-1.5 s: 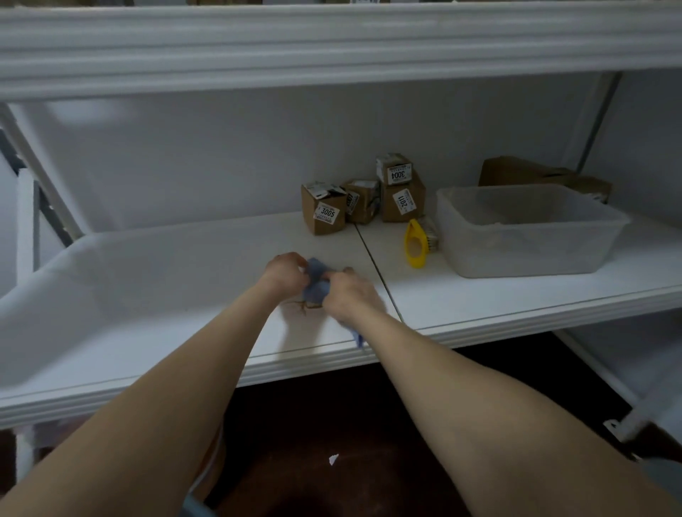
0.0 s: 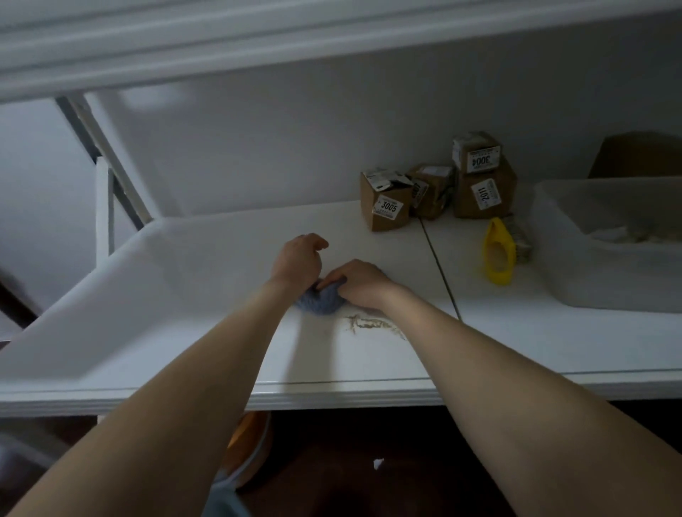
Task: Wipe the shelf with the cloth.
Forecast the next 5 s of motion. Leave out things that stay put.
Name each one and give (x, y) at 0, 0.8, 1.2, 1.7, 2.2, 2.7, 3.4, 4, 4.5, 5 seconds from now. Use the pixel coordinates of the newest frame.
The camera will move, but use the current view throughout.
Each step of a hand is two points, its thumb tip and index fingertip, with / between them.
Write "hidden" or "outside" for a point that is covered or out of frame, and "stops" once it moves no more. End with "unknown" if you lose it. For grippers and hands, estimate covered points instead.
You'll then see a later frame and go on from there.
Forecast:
blue cloth: (320, 300) (370, 272) (253, 291) (294, 313) (295, 269) (355, 300) (373, 306) (404, 304) (304, 336) (353, 311)
left hand: (305, 251)/(322, 241) (335, 269)/(341, 263) (234, 268)/(237, 269) (298, 305)/(285, 285) (286, 278)/(287, 255) (337, 312)/(340, 303) (359, 313)/(369, 295) (383, 297)/(402, 287) (299, 318)/(294, 307) (396, 285)/(372, 279)
right hand: (326, 284)/(316, 288) (391, 266)/(383, 262) (304, 280)/(302, 264) (379, 267)/(370, 255) (422, 267)/(409, 255) (414, 282)/(404, 269) (442, 283)/(433, 270) (454, 283)/(443, 270) (460, 302)/(455, 283) (458, 300)/(453, 281)

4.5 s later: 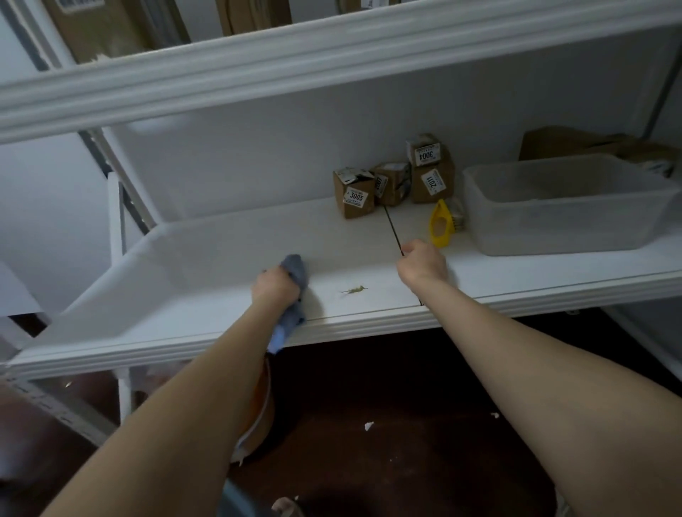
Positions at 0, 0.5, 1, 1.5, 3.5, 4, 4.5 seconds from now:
blue cloth: (293, 298) (332, 277) stops
translucent plastic tub: (565, 205) (565, 205) (565, 205) (546, 209) (397, 397) (393, 381) (388, 378)
left hand: (288, 280)/(284, 275) (359, 248)/(342, 248) (477, 191)/(474, 173) (488, 194)/(481, 196) (280, 406)/(278, 411) (305, 387)/(309, 397) (309, 368)/(311, 376)
right hand: (407, 256)/(405, 245) (404, 254)/(402, 243) (525, 187)/(525, 212) (564, 195)/(561, 205) (493, 395)/(506, 399) (452, 393)/(478, 398) (424, 376)/(422, 382)

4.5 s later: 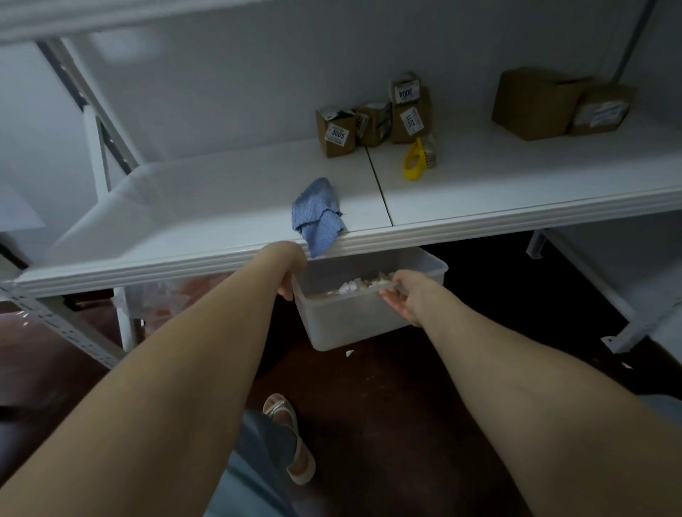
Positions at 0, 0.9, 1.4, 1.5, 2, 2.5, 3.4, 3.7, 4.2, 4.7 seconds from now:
blue cloth: (318, 214) (351, 219) (382, 206) (358, 210) (405, 230) (423, 237) (427, 214) (420, 208) (545, 209) (549, 216)
translucent plastic tub: (364, 298) (360, 292) (376, 293) (375, 292) (389, 291) (395, 293) (444, 286) (462, 279) (517, 268) (547, 274)
left hand: (294, 277)/(295, 281) (337, 223)/(344, 208) (361, 229)/(374, 196) (349, 223)/(353, 197) (372, 226)/(399, 219) (396, 246)/(415, 239) (428, 237)/(436, 228) (432, 216)/(439, 194) (531, 201)/(558, 200) (539, 208)/(566, 192)
right hand: (392, 284)/(390, 287) (376, 274)/(378, 275) (392, 278)/(394, 278) (395, 276)/(396, 278) (404, 272)/(402, 273) (413, 275)/(413, 273) (460, 272)/(457, 273) (482, 267)/(481, 269) (540, 254)/(544, 259) (579, 257)/(566, 260)

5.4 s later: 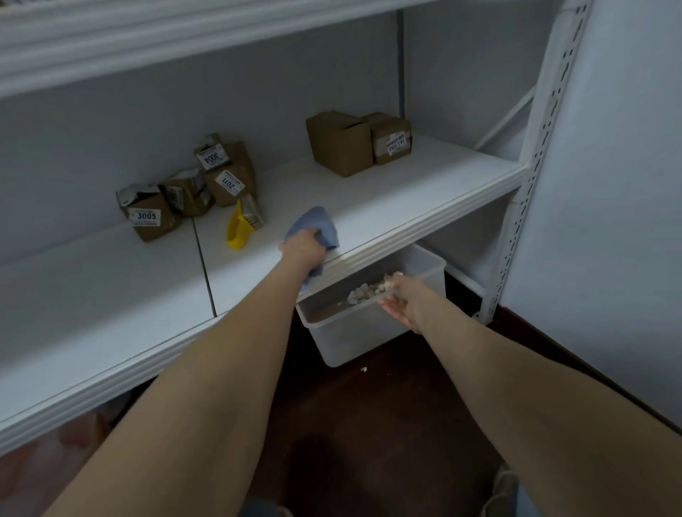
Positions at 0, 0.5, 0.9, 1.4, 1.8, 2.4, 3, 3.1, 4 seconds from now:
blue cloth: (317, 231) (396, 233) (400, 235) (337, 224) stops
translucent plastic tub: (370, 304) (381, 296) (387, 294) (402, 284) (448, 294) (511, 330) (517, 360) (515, 361) (476, 347)
left hand: (317, 250)/(318, 234) (369, 235)/(387, 222) (372, 235)/(391, 232) (379, 200)/(387, 198) (430, 280)/(420, 267) (453, 331)/(452, 324) (469, 359)/(464, 353) (469, 360)/(463, 354) (452, 271)/(448, 266)
right hand: (388, 286)/(390, 292) (397, 276)/(394, 274) (401, 276)/(398, 279) (413, 273)/(408, 282) (454, 306)/(445, 311) (509, 364)/(502, 364) (509, 388)/(506, 392) (504, 389)/(501, 392) (462, 272)/(458, 275)

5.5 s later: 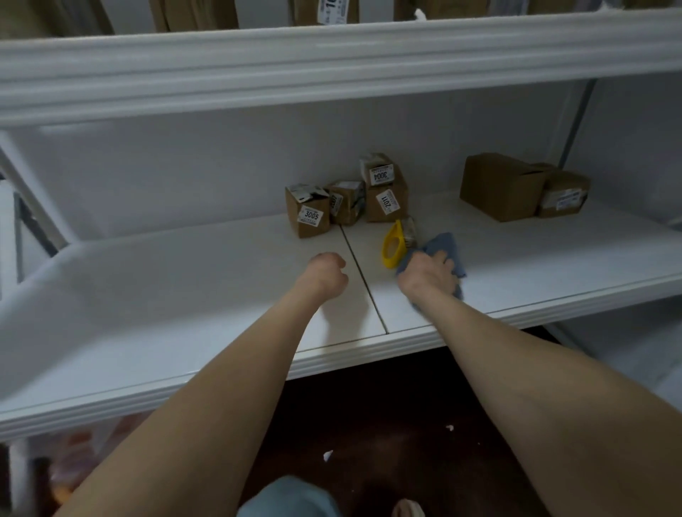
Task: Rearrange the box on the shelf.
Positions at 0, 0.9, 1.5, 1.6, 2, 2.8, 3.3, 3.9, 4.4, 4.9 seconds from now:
blue cloth: (440, 259) (442, 255) (518, 236) (533, 235) (619, 230) (675, 236) (675, 236) hidden hidden hidden
yellow scrub brush: (397, 243) (399, 240) (395, 239) (404, 241) (521, 240) (588, 243) (588, 243) (588, 243) hidden hidden
small cardboard box labeled 3005: (308, 210) (308, 210) (308, 210) (308, 210) (308, 210) (308, 210) (308, 210) (308, 210) (310, 210) (241, 225)
left hand: (343, 269)/(340, 255) (405, 256)/(396, 246) (450, 244)/(438, 248) (473, 243)/(461, 253) (574, 257)/(569, 256) (561, 233)/(554, 223) (428, 238)/(417, 226) (314, 234)/(300, 222) (311, 199)/(302, 197) (228, 208)/(227, 216)
right hand: (412, 274)/(422, 263) (426, 283)/(434, 258) (518, 265)/(526, 242) (525, 261)/(534, 246) (609, 253)/(606, 246) (596, 222)/(596, 212) (460, 231)/(457, 214) (329, 232)/(334, 221) (312, 196)/(327, 194) (245, 211)/(247, 211)

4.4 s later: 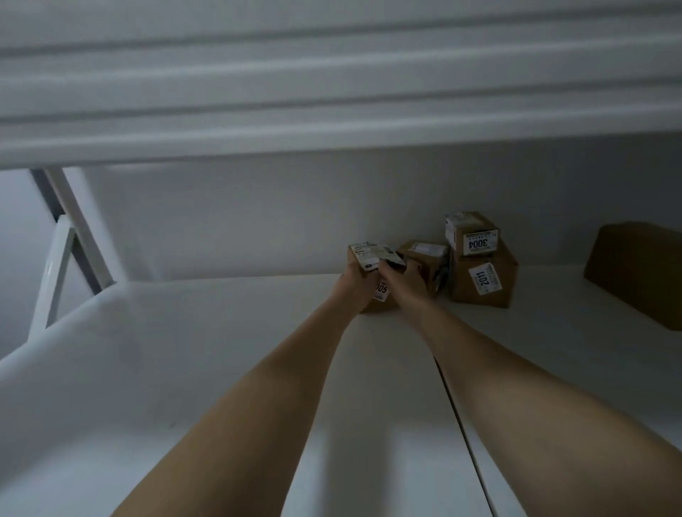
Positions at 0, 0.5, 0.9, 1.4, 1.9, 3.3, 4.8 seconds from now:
small cardboard box labeled 3005: (376, 277) (289, 290) (201, 314) (214, 307) stops
small cardboard box labeled 2007: (425, 264) (425, 264) (425, 264) (425, 264) (425, 264) (409, 262) (409, 263)
left hand: (380, 268)/(369, 262) (273, 273)/(272, 280) (179, 307)/(180, 312) (178, 312)/(176, 300) (347, 345)/(338, 320) (388, 304)/(380, 287) (395, 257)/(398, 259)
right hand: (382, 263)/(401, 259) (294, 278)/(296, 276) (183, 318)/(188, 310) (206, 316)/(227, 299) (378, 318)/(399, 296) (398, 294)/(406, 286) (409, 263)/(425, 257)

